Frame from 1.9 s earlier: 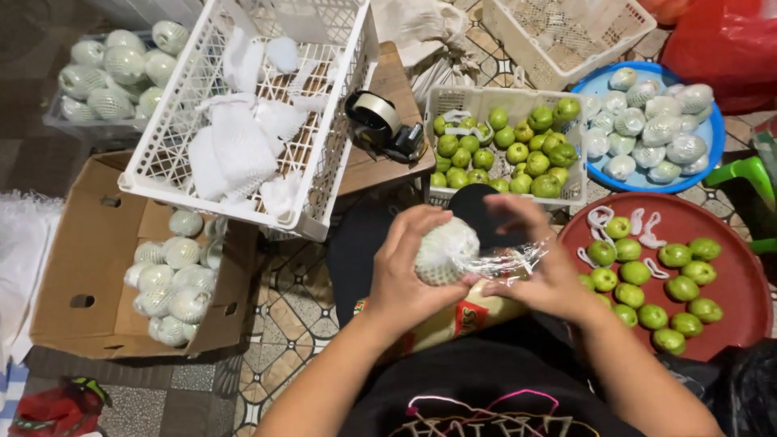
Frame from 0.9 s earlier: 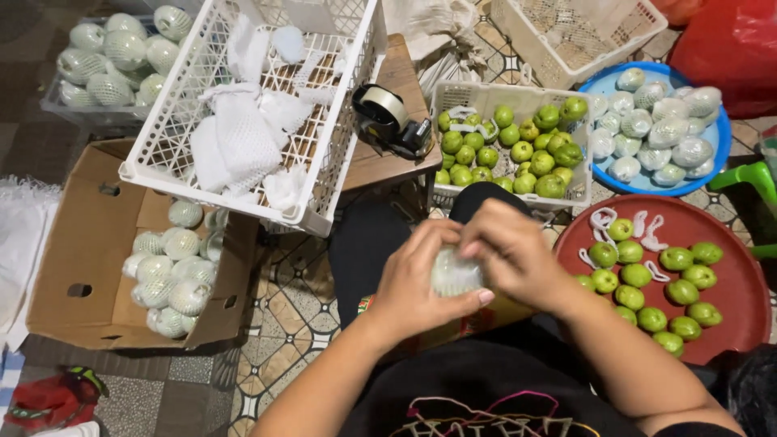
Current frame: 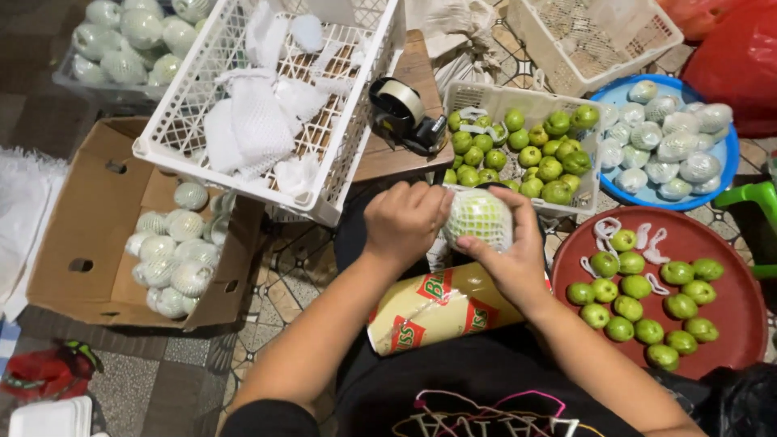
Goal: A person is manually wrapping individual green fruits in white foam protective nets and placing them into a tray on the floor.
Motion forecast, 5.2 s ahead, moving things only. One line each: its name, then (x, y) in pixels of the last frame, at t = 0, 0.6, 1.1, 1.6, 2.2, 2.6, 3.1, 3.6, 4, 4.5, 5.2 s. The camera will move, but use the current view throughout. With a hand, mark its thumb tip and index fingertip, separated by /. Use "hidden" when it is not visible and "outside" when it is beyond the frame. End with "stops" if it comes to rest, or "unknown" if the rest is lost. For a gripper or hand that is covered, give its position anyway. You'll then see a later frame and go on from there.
green guava in foam net and cling film: (478, 222) (502, 243) (428, 243) (435, 246) (436, 248) (434, 250) (423, 245) (430, 254) (431, 260) (433, 259) (441, 257)
left hand: (451, 193)/(437, 204) (471, 218)/(449, 252) (398, 228)/(444, 226) (406, 226)/(453, 232) (405, 229)/(455, 234) (400, 228)/(448, 239) (401, 237)/(405, 219) (424, 234)/(422, 224) (405, 237)/(427, 229) (452, 270)/(432, 230) (469, 283)/(440, 219)
right hand: (460, 241)/(494, 191) (471, 278)/(517, 231) (446, 122)/(452, 108) (431, 118)/(429, 122) (449, 136)/(452, 149) (440, 145)/(444, 153) (455, 166)/(452, 158) (428, 256)/(386, 216) (430, 257)/(396, 227) (438, 262)/(432, 197) (457, 298)/(443, 229)

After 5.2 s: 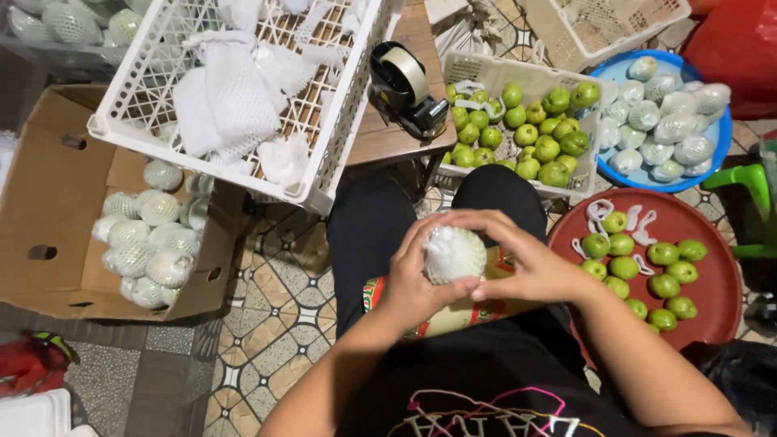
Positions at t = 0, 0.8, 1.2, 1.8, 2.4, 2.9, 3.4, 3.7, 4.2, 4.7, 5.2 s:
green guava in foam net and cling film: (454, 256) (459, 278) (452, 249) (473, 230) (492, 232) (440, 237) (443, 229) (447, 229) (448, 229) (444, 230) (444, 237)
black tape dispenser: (407, 90) (407, 90) (407, 90) (407, 90) (407, 90) (407, 90) (422, 103) (419, 109) (421, 106) (420, 107) (413, 107)
left hand: (485, 285)/(453, 214) (468, 268)/(464, 259) (438, 223)/(449, 229) (434, 211)/(432, 238) (460, 224)/(449, 266) (404, 222)/(446, 238) (408, 215)/(449, 225) (411, 214)/(453, 227) (414, 215)/(455, 229) (409, 214)/(451, 227) (409, 221)/(450, 230)
right hand: (471, 300)/(455, 224) (459, 257)/(460, 262) (468, 241)/(449, 209) (454, 256)/(476, 221) (472, 271)/(509, 209) (451, 169)/(453, 155) (441, 103)/(446, 112) (455, 103)/(457, 108) (473, 114)/(469, 98) (470, 116)/(469, 120) (469, 135)/(477, 133)

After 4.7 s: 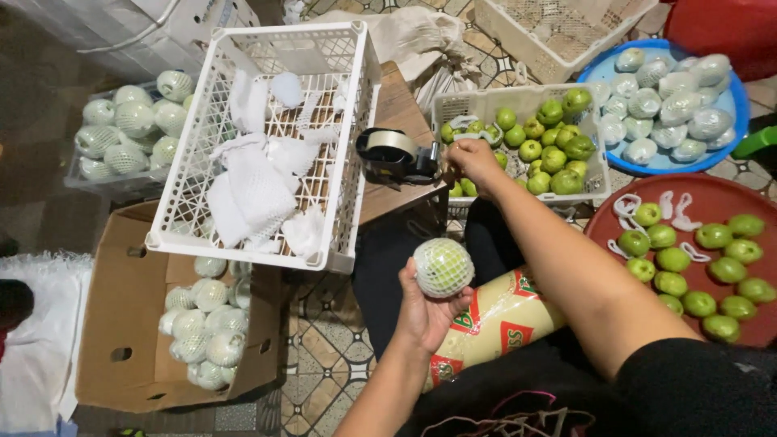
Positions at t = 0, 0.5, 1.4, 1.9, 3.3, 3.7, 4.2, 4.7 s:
green guava in foam net and cling film: (442, 267) (445, 273) (440, 268) (427, 263) (406, 278) (430, 294) (322, 320) (290, 325)
left hand: (405, 259)/(449, 263) (408, 265)/(450, 264) (434, 261)/(422, 243) (430, 268)/(405, 242) (389, 288)/(382, 264) (398, 319)/(403, 256) (270, 338)/(299, 291) (258, 331)/(261, 313)
right hand: (447, 154)/(448, 158) (454, 169)/(462, 165) (455, 248)/(447, 233) (441, 268)/(443, 263) (419, 299)/(426, 245) (455, 335)/(433, 246) (555, 258)/(534, 210) unknown

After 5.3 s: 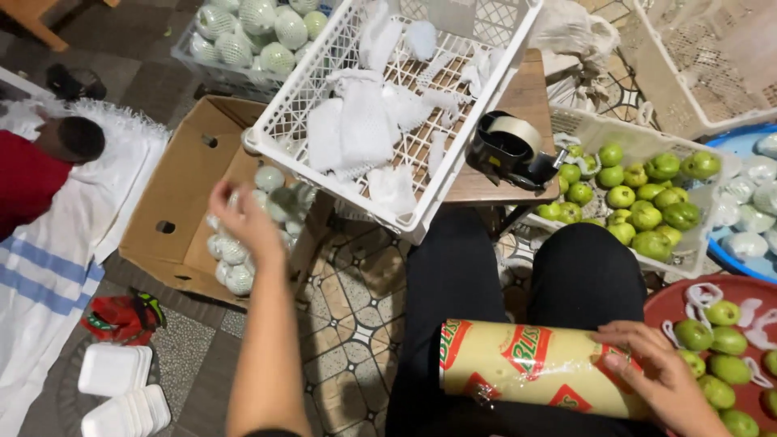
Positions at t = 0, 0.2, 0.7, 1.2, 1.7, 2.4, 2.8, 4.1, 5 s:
blue-handled knife: hidden hidden hidden hidden hidden (692, 411) (686, 360) (657, 352) (639, 327)
white foam net sleeve: (367, 125) (374, 107) (559, 258) (527, 274) (535, 292) (547, 307) (589, 317) (662, 299) (614, 257)
left hand: (250, 193)/(235, 182) (363, 100)/(337, 86) (531, 258)/(530, 220) (566, 289)/(557, 268) (560, 293)/(540, 279) (548, 286)/(555, 273) (594, 309)/(593, 294) (627, 289)/(632, 284) (587, 267)/(581, 249)
right hand: (609, 362)/(594, 346) (600, 366)/(590, 350) (590, 304)/(602, 247) (567, 317)/(565, 296) (610, 356)/(623, 312) outside/(698, 418) (665, 366)/(659, 335) (657, 314)/(662, 290) (632, 279)/(631, 247)

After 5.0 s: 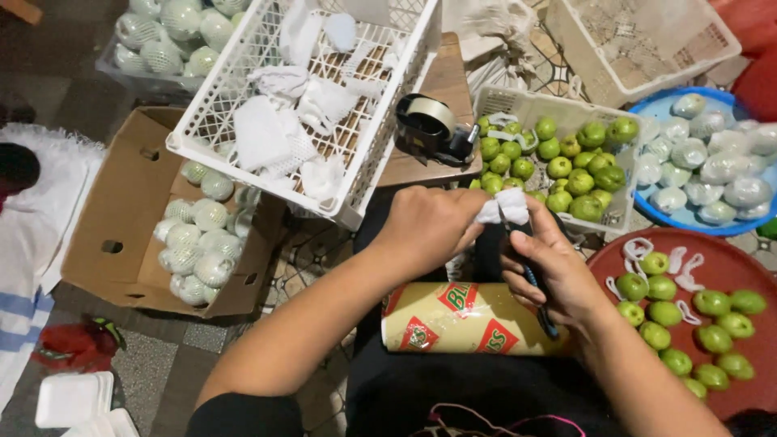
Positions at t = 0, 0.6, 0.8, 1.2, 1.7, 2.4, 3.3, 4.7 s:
blue-handled knife: (528, 269) (453, 228) hidden hidden hidden (405, 126) (403, 149) hidden
white foam net sleeve: (501, 209) (406, 167) (386, 154) (352, 152) (309, 137) (309, 158) stops
white foam net sleeve: (260, 131) (260, 131) (260, 131) (260, 131) (260, 131) (282, 114) (348, 150) (388, 157)
left hand: (482, 222)/(476, 207) (391, 194)/(388, 181) (376, 186)/(374, 170) (345, 177)/(344, 164) (315, 118)/(299, 108) (276, 119)/(256, 110) (352, 152)/(354, 135) (373, 178)/(373, 161)
right hand: (518, 227)/(516, 198) (425, 180)/(415, 153) (407, 169)/(397, 147) (380, 168)/(369, 146) (347, 59)/(367, 54) (349, 61)/(354, 51) (386, 150)/(365, 126) (407, 169)/(394, 145)

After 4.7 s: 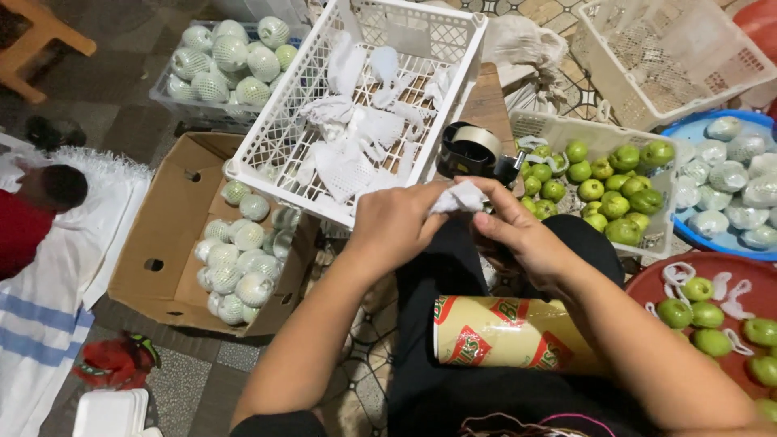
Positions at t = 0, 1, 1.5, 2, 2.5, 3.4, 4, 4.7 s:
white foam net sleeve: (458, 198) (458, 202) (451, 202) (446, 208) hidden hidden hidden hidden
white foam net sleeve: (342, 168) (342, 168) (342, 168) (342, 168) (352, 172) (404, 176) (435, 173) (431, 190)
left hand: (443, 218)/(442, 201) (444, 230)/(441, 212) (435, 225)/(437, 214) (432, 228)/(439, 218) (349, 131)/(342, 139) (399, 178)/(388, 165) (449, 212)/(418, 171) (428, 212)/(428, 191)
right hand: (477, 210)/(464, 187) (477, 210)/(469, 192) (474, 210)/(463, 196) (468, 211)/(460, 200) (421, 98)/(430, 111) (436, 177)/(426, 130) (433, 172)/(443, 169) (447, 209)/(435, 177)

